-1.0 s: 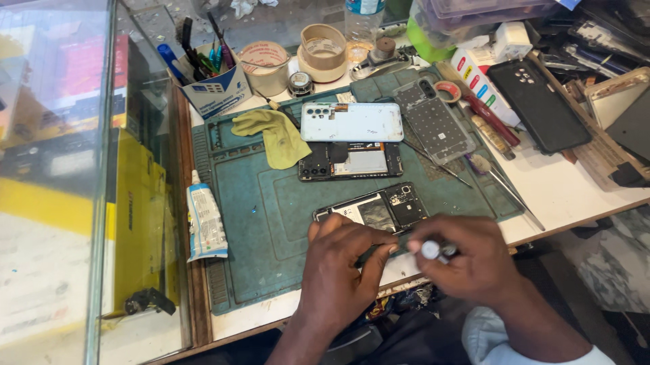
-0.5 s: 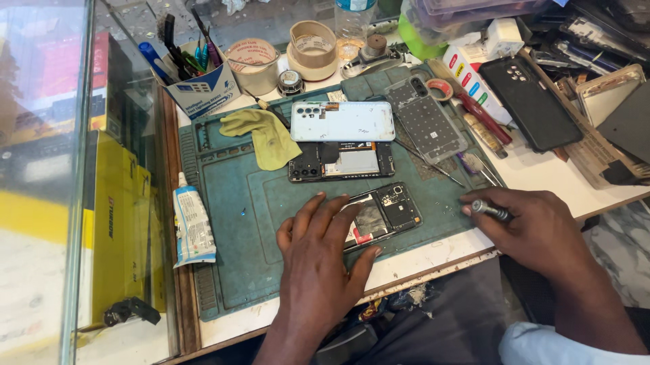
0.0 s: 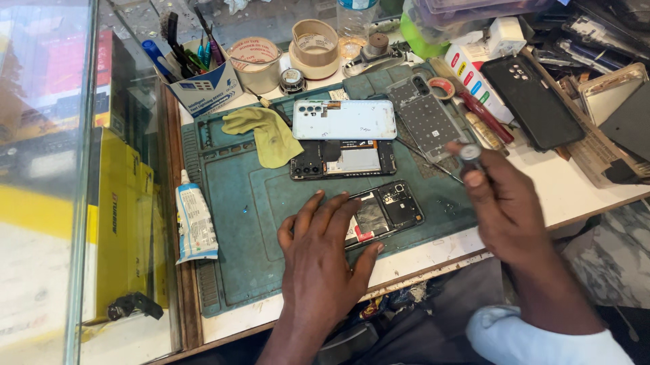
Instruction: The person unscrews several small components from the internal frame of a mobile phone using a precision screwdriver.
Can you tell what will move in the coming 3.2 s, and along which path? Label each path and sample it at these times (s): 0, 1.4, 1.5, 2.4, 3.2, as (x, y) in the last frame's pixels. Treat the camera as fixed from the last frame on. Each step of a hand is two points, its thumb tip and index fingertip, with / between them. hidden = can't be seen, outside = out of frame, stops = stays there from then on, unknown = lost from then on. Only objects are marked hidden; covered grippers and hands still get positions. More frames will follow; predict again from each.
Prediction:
precision screwdriver: (470, 162) (440, 190) (437, 193) (439, 188) (440, 185)
right hand: (467, 174)/(454, 151) (432, 203)/(447, 158) (426, 207)/(443, 167) (450, 191)/(443, 158) (445, 193)/(452, 156)

